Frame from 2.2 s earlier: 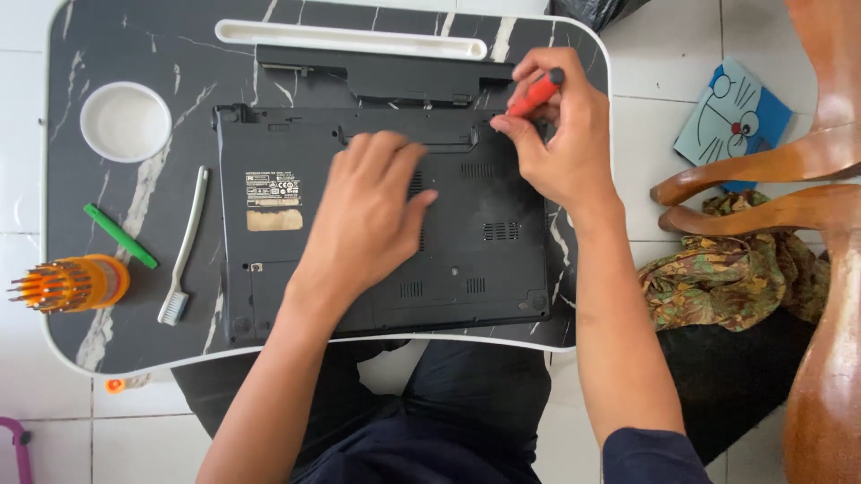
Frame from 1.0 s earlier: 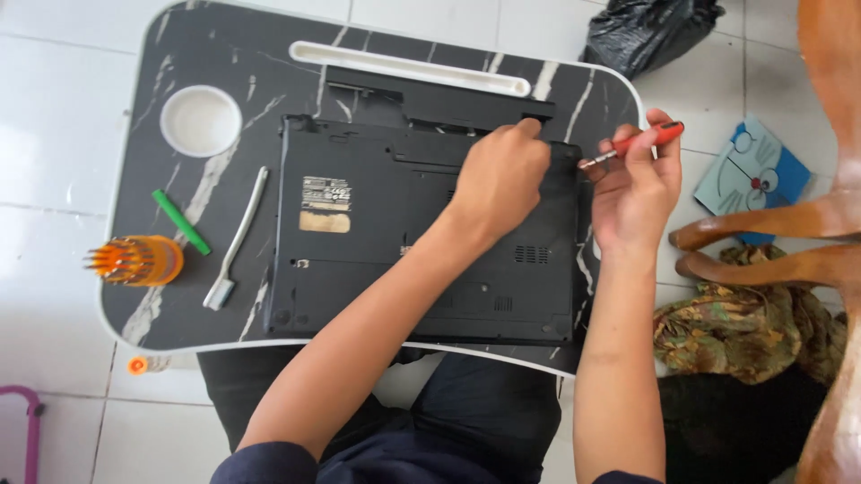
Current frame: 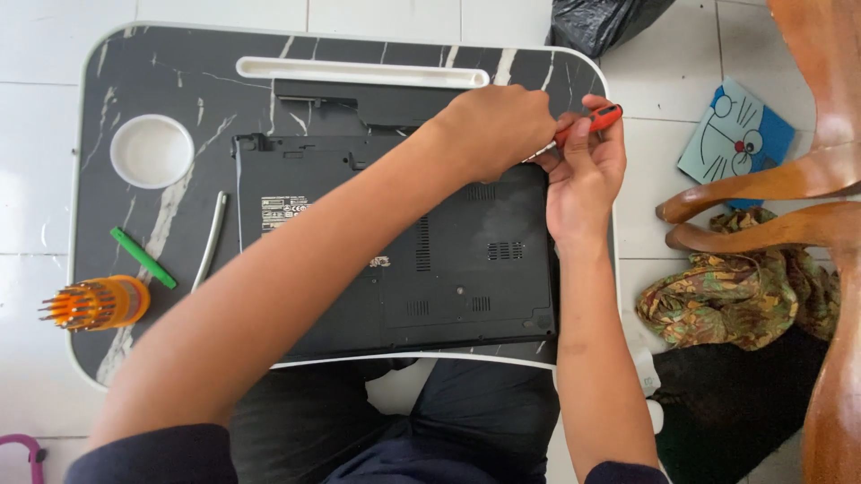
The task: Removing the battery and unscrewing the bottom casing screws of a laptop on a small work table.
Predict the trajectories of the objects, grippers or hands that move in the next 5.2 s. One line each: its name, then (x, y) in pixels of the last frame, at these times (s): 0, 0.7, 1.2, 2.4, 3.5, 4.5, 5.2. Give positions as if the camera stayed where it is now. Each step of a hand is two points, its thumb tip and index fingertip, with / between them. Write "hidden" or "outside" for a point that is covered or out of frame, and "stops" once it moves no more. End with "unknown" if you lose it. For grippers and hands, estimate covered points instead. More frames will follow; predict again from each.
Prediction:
red-handled screwdriver: (581, 126) (579, 125) (550, 123) (533, 126) (530, 122) (531, 122) (589, 117)
left hand: (496, 143)/(516, 137) (479, 157)/(502, 153) (483, 200)/(484, 151) (486, 202)/(489, 152) (492, 180)/(505, 151) (491, 178)/(504, 153) (479, 157)/(488, 144)
right hand: (587, 122)/(587, 100) (570, 121)/(586, 97) (520, 126)/(562, 88) (521, 133)/(540, 94) (533, 121)/(533, 85) (506, 129)/(526, 94) (616, 108)/(628, 79)

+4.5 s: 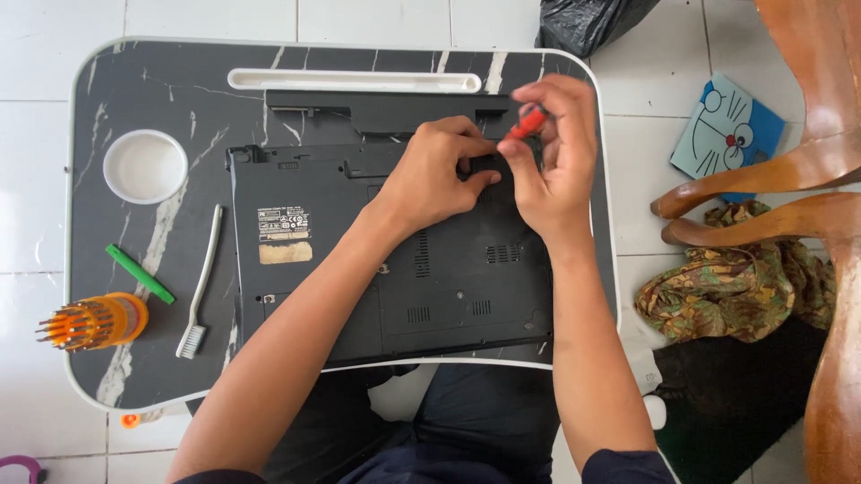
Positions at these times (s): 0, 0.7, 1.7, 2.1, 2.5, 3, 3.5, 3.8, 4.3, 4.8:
red-handled screwdriver: (526, 124) (582, 116) (570, 122) (537, 134) (435, 188) (398, 235) (391, 244) (388, 250) (383, 249) (363, 266)
left hand: (487, 181)/(499, 155) (474, 160)/(483, 147) (152, 173)/(152, 159) (299, 252)/(287, 224) (351, 265)/(337, 228) (349, 277)/(349, 249) (348, 280)/(348, 255) (349, 278)/(349, 254) (359, 269)/(368, 260) (375, 261)/(377, 263)
right hand: (501, 131)/(519, 96) (609, 106)/(619, 77) (593, 109)/(608, 79) (537, 125)/(550, 90) (429, 187)/(448, 150) (383, 255)/(402, 213) (387, 250)/(380, 234) (375, 251)/(382, 241) (385, 239)/(374, 232) (364, 270)/(348, 254)

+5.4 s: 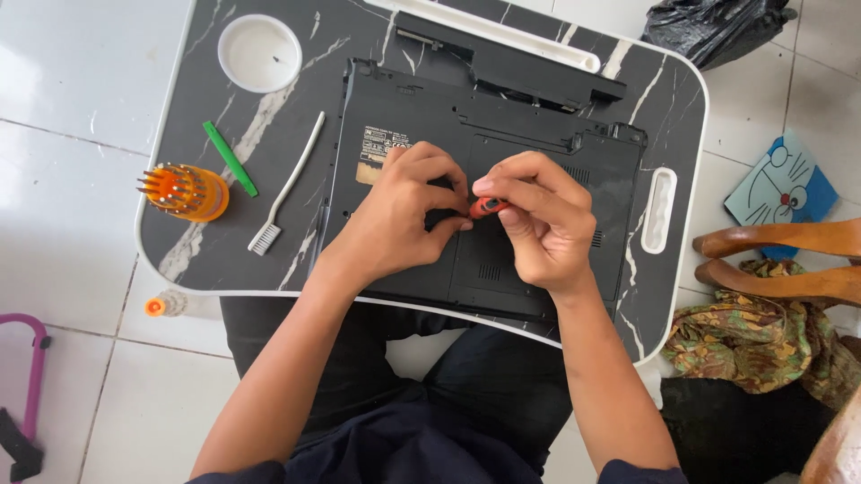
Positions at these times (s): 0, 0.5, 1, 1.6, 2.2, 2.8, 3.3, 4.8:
red-handled screwdriver: (487, 206) (497, 208) (491, 207) (528, 194) (565, 181) (646, 176) (605, 146) (646, 221)
left hand: (469, 225)/(463, 219) (466, 220)/(462, 213) (468, 222)/(454, 213) (466, 221)/(455, 213) (471, 216)/(457, 217) (240, 59)/(252, 57) (322, 72)/(323, 65) (357, 214)/(340, 155)
right hand: (494, 210)/(475, 193) (491, 222)/(481, 195) (496, 214)/(480, 194) (495, 233)/(481, 219) (577, 185)/(601, 143) (620, 180)/(637, 147) (594, 161)/(594, 135) (616, 217)/(626, 192)

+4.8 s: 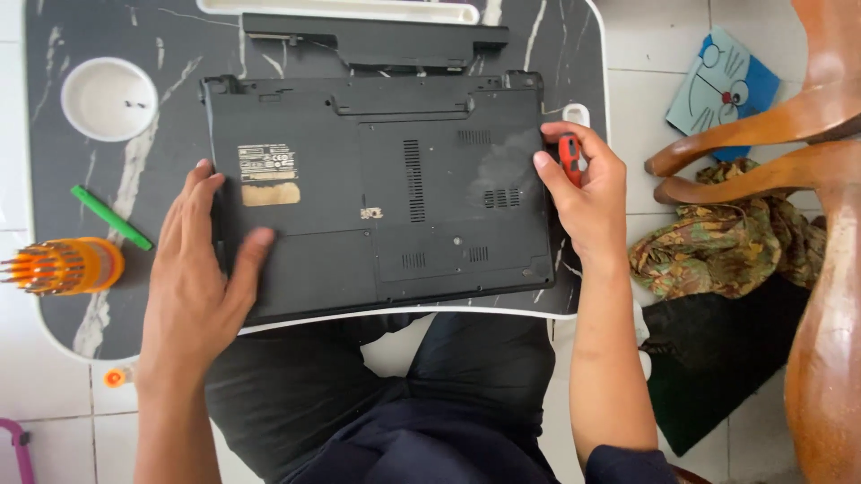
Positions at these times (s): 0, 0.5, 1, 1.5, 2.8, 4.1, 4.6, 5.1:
red-handled screwdriver: (570, 157) (572, 155) (561, 184) (585, 182) (580, 191) stops
black laptop: (383, 191) (387, 191) (384, 190) (401, 189) (408, 195) stops
white toothbrush: hidden (184, 242) (157, 242) stops
left hand: (261, 236)/(218, 181) (196, 236)/(201, 216) (283, 256)/(217, 226) (337, 301)/(234, 233) (333, 115)/(332, 48) (375, 32)/(318, 25) (455, 66)/(438, 25) (396, 70)/(349, 29)
right hand: (540, 161)/(544, 133) (545, 160)/(548, 133) (511, 182)/(551, 164) (537, 182)/(572, 163) (532, 189)/(565, 169) stops

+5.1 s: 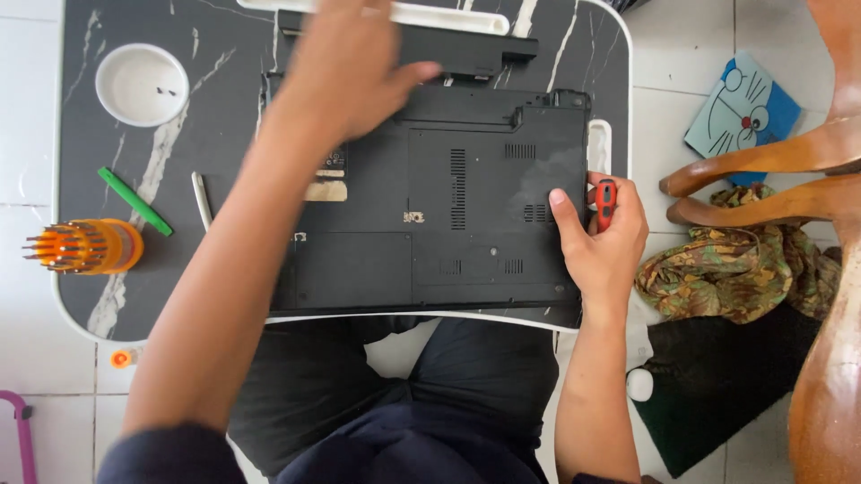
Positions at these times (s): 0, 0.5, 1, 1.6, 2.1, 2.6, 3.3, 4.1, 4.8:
red-handled screwdriver: (604, 203) (603, 202) (605, 204) (610, 199) (456, 194) (434, 203) (399, 223) hidden hidden
left hand: (435, 72)/(393, 27) (398, 234)/(403, 227) (396, 219)/(393, 213) (386, 229)/(398, 216) (402, 273)/(375, 220) (400, 265)/(377, 219) (393, 257)/(381, 221) (382, 250)/(396, 234) (384, 245)/(393, 229)
right hand: (556, 197)/(589, 182) (570, 192)/(585, 174) (575, 190)/(586, 175) (583, 184)/(590, 169) (435, 205)/(451, 163) (407, 212)/(419, 179) (388, 234)/(378, 207) (386, 248)/(380, 234) (407, 232)/(380, 228)

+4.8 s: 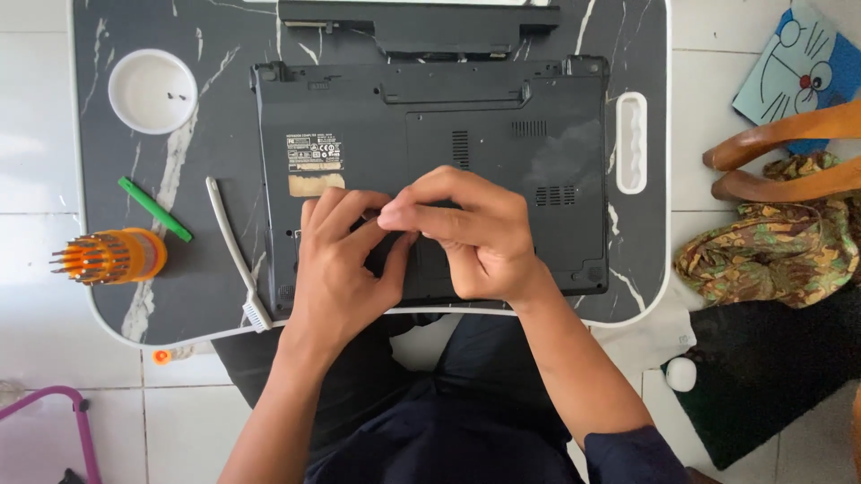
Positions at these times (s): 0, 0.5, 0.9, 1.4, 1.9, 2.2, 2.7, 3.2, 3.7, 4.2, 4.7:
red-handled screwdriver: hidden (410, 226) (418, 218) (617, 140) (675, 162) (693, 170) (683, 167) (681, 168) (578, 197) (285, 207) (278, 231)
left hand: (398, 239)/(406, 222) (404, 222)/(413, 228) (414, 225)/(416, 228) (152, 98)/(150, 107) (169, 112)/(161, 103) (336, 202)/(314, 176) (355, 208)/(329, 173) (337, 265)/(293, 230) (325, 305)/(274, 269) (283, 280)/(265, 252) (278, 269)/(272, 247)
right hand: (418, 225)/(387, 223) (395, 239)/(383, 197) (407, 225)/(388, 190) (584, 156)/(677, 83) (649, 177)/(745, 121) (679, 178)/(755, 138) (669, 177)/(741, 139) (661, 176)/(744, 139) (545, 200)/(646, 147) (277, 237)/(259, 176) (264, 243)/(246, 202)

